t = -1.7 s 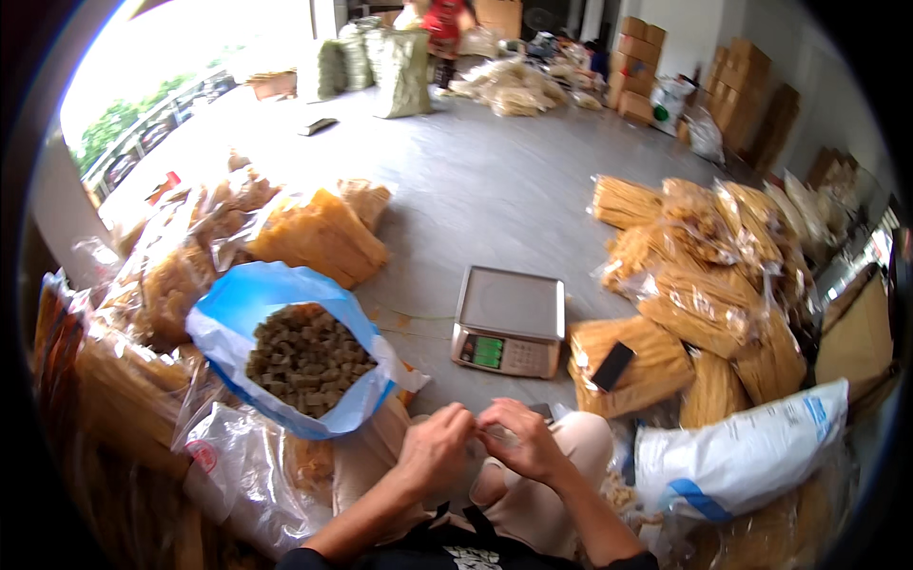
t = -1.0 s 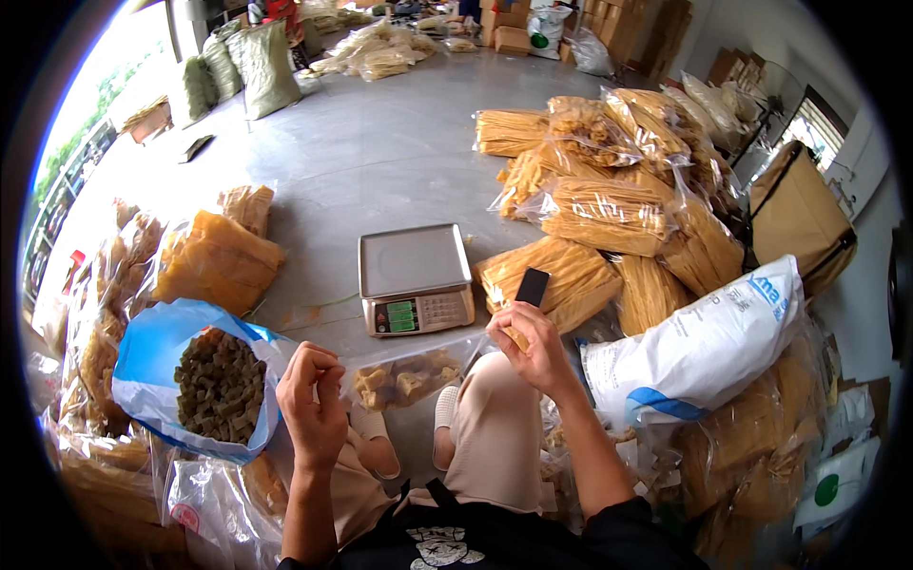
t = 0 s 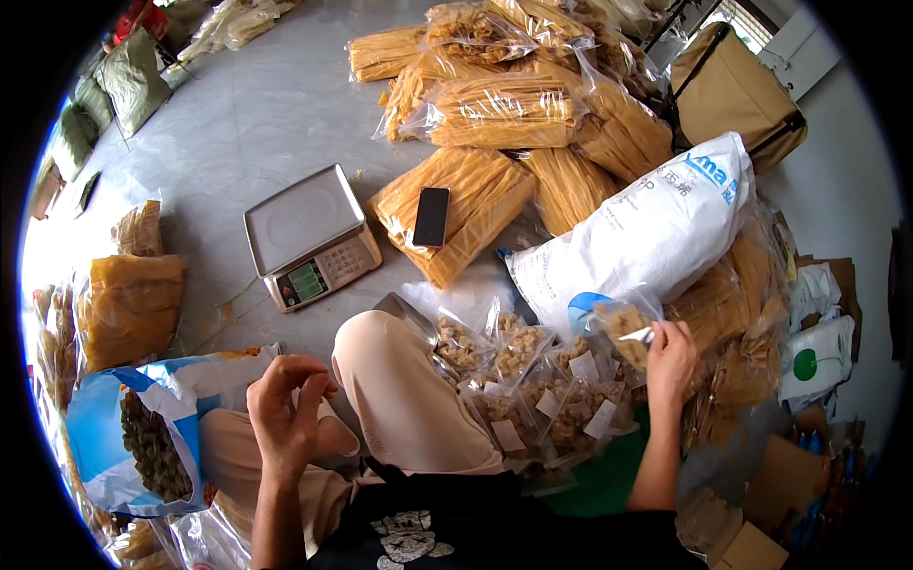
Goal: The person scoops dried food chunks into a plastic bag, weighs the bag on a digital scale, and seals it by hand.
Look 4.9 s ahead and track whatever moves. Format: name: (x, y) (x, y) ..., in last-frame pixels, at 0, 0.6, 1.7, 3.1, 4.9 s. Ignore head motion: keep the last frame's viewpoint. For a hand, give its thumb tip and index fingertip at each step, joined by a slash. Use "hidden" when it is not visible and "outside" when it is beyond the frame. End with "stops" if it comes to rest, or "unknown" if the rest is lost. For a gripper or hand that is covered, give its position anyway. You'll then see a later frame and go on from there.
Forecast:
clear zip bag of food chunks: (625, 326) (611, 359) hidden hidden hidden
small clear zip bag: hidden hidden (275, 322) (293, 362) (264, 467)
metal scoop: (404, 313) (404, 313) (404, 313) (404, 313) (131, 427)
blue and white sack of dried chunks: (150, 432) (150, 432) (150, 432) (150, 432) (149, 458)
left hand: (318, 377)/(321, 372) (308, 381)/(309, 377) (281, 346)/(306, 331) (297, 385)/(303, 383) (248, 484)/(240, 473)
right hand: (660, 326)/(661, 325) (477, 324)/(475, 316) (355, 381)/(331, 371) (317, 371)/(327, 375) (177, 401)/(136, 381)

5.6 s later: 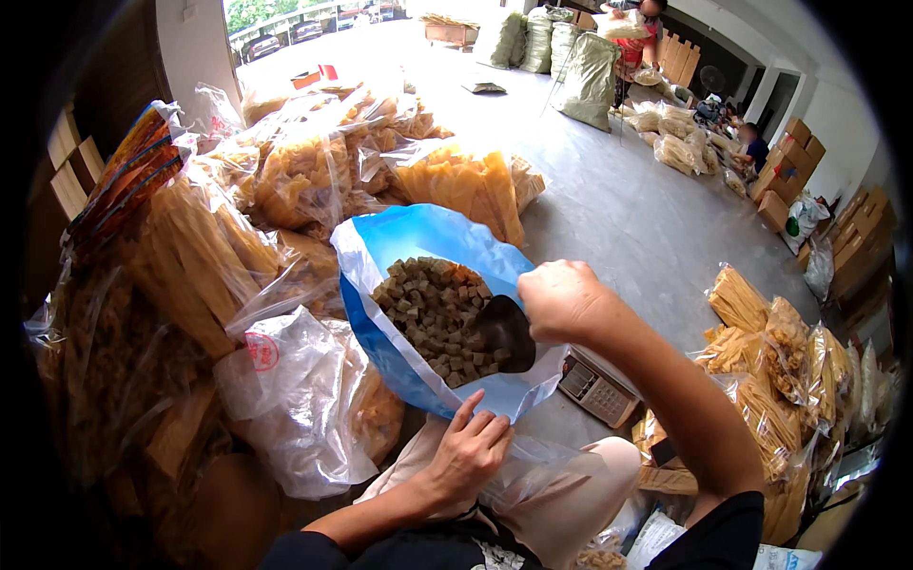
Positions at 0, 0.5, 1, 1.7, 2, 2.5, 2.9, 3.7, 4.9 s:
small clear zip bag: (531, 467) (529, 468) (524, 465) (521, 477) (514, 479) (538, 507) (546, 469) (580, 431) (590, 395)
metal scoop: (502, 333) (506, 341) (502, 349) (443, 355) (439, 340) (457, 328) (533, 356) (591, 473) (668, 409)
blue and white sack of dried chunks: (439, 313) (433, 315) (429, 321) (415, 327) (415, 323) (403, 323) stops
left hand: (497, 442)/(505, 432) (503, 439)/(512, 429) (491, 443)/(506, 432) (482, 457)/(499, 445) (482, 453)/(500, 439) (504, 486)/(522, 472) (535, 434)/(543, 431) (561, 414)/(563, 411) (584, 372)/(583, 380)
right hand: (544, 320)/(544, 314) (559, 335)/(568, 336) (546, 352)/(555, 353) (462, 379)/(470, 395) (458, 370)/(462, 380) (509, 393)/(499, 372) (616, 465)/(603, 436) (623, 527)/(621, 509) (681, 468)/(685, 457)

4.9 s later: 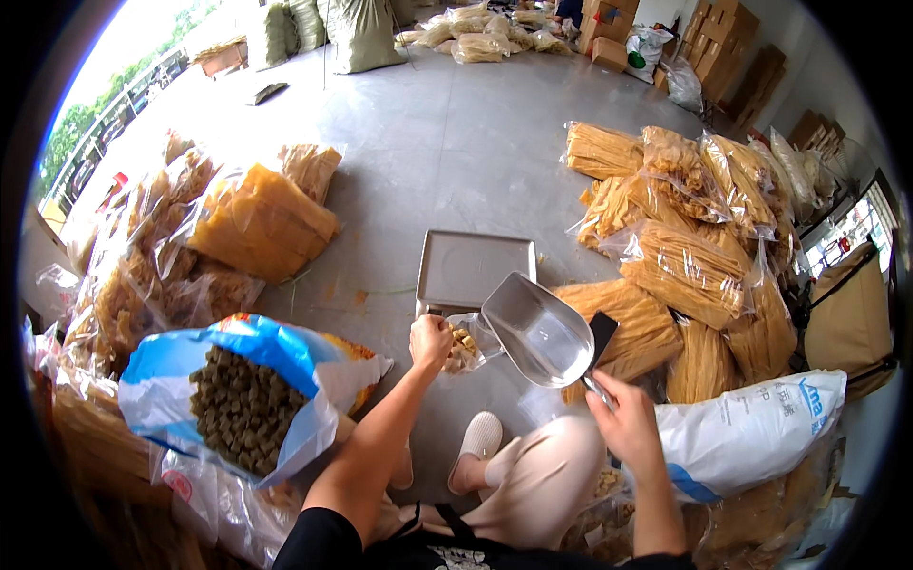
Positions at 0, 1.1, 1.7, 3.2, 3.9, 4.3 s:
small clear zip bag: (466, 343) (464, 271) stops
metal scoop: (541, 332) (552, 302) (281, 424) (261, 426) (488, 414) (552, 342)
left hand: (444, 325)/(450, 333) (494, 395)/(487, 369) (227, 382)/(231, 372) (278, 447)/(261, 382) (488, 394)/(488, 353) (449, 314)/(442, 311)
right hand: (592, 396)/(595, 376) (568, 386)/(567, 369) (413, 486)/(384, 437) (345, 477)/(351, 450) (542, 479)/(544, 461) (583, 427)/(588, 412)

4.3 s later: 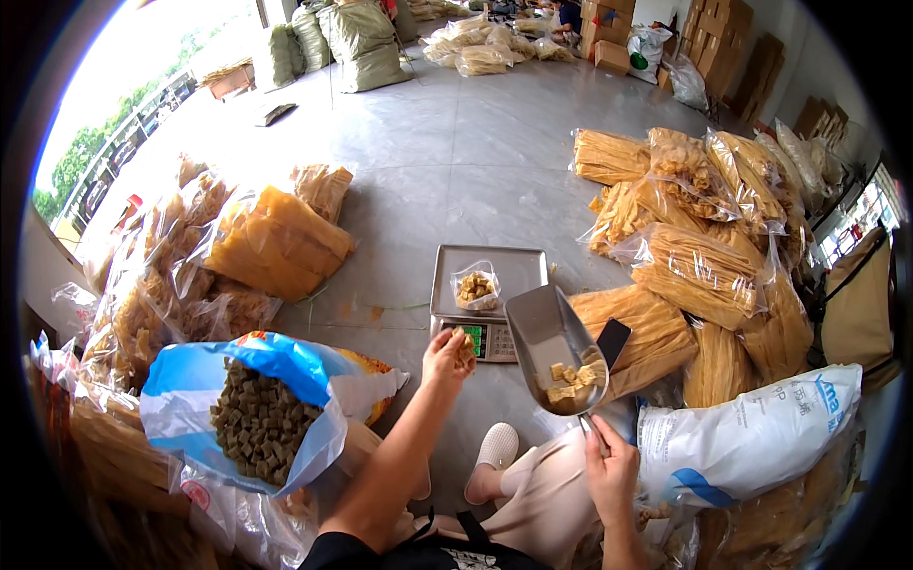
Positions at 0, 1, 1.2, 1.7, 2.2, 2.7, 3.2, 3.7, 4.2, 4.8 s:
metal scoop: (558, 352) (530, 353) (491, 366) (285, 442) (335, 403) (427, 377) (425, 382) (428, 385) (416, 385) (419, 386)
left hand: (458, 328)/(452, 325) (499, 421)/(488, 405) (456, 433)/(456, 411) (322, 501)/(366, 464) (377, 486)/(407, 463) (439, 438)/(448, 425) (437, 435)/(449, 422) (439, 437)/(451, 423) (433, 443)/(442, 423) (433, 447)/(444, 428)
right hand: (590, 434)/(596, 419) (573, 437)/(576, 423) (545, 454)/(550, 436) (385, 524)/(381, 485) (494, 279)/(489, 273) (479, 288)/(472, 282) (486, 283)/(485, 280) (485, 283)/(482, 264) (425, 405)/(408, 390) (414, 400)/(414, 385)

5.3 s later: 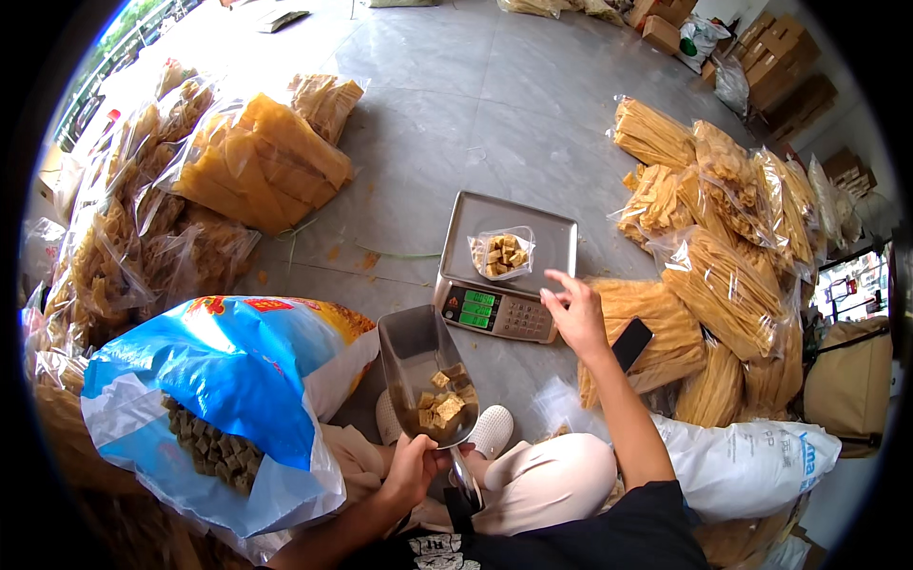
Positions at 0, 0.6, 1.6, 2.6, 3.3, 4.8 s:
small clear zip bag: hidden hidden hidden (421, 509) (439, 461) (444, 457)
metal scoop: (428, 378) (261, 403) (214, 444) (252, 396) stops
left hand: (434, 444)/(449, 420) (279, 523)/(294, 482) (236, 475)/(258, 451) (411, 557)/(406, 509) (410, 472)/(419, 468) (409, 462)/(415, 457)
right hand: (544, 297)/(547, 278) (551, 445)/(549, 440) (575, 419)/(574, 416) (481, 518)/(491, 513) (478, 489)/(486, 463) (477, 490)/(483, 495)

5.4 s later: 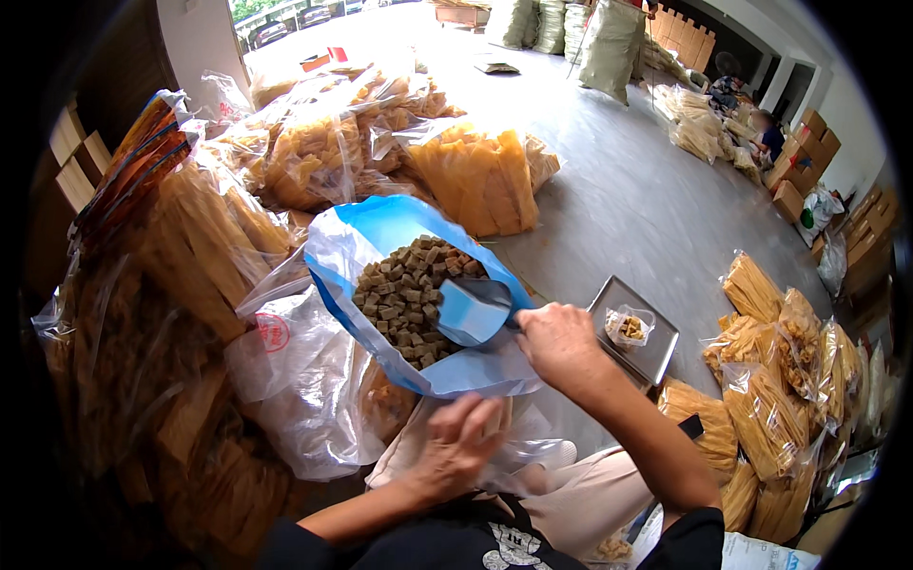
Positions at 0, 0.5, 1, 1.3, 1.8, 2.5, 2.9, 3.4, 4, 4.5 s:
small clear zip bag: (525, 449) (470, 415) (524, 411) (512, 418) (510, 420) (537, 462) (542, 474) (514, 472) (543, 416) (570, 407)
metal scoop: (475, 311) (487, 318) (516, 297) (503, 315) (480, 311) (507, 313) (531, 331) (534, 338) (617, 427) (594, 449)
blue and white sack of dried chunks: (414, 299) (425, 295) (471, 257) (448, 273) (443, 282) stops
left hand: (485, 448)/(493, 440) (429, 398)/(424, 396) (496, 387)/(496, 384) (479, 399)/(479, 396) (478, 403)/(479, 398) (514, 453)/(521, 444) (532, 454)/(533, 449) (530, 437)/(530, 433) (546, 377)/(549, 375) (555, 411)/(560, 406)
right hand: (535, 335)/(533, 333) (506, 301)/(507, 287) (558, 301)/(554, 293) (537, 322)/(533, 314) (497, 344)/(498, 330) (559, 371)/(560, 357) (590, 391)/(589, 377) (599, 410)/(600, 394) (661, 507)/(666, 493) (620, 506)/(623, 494)

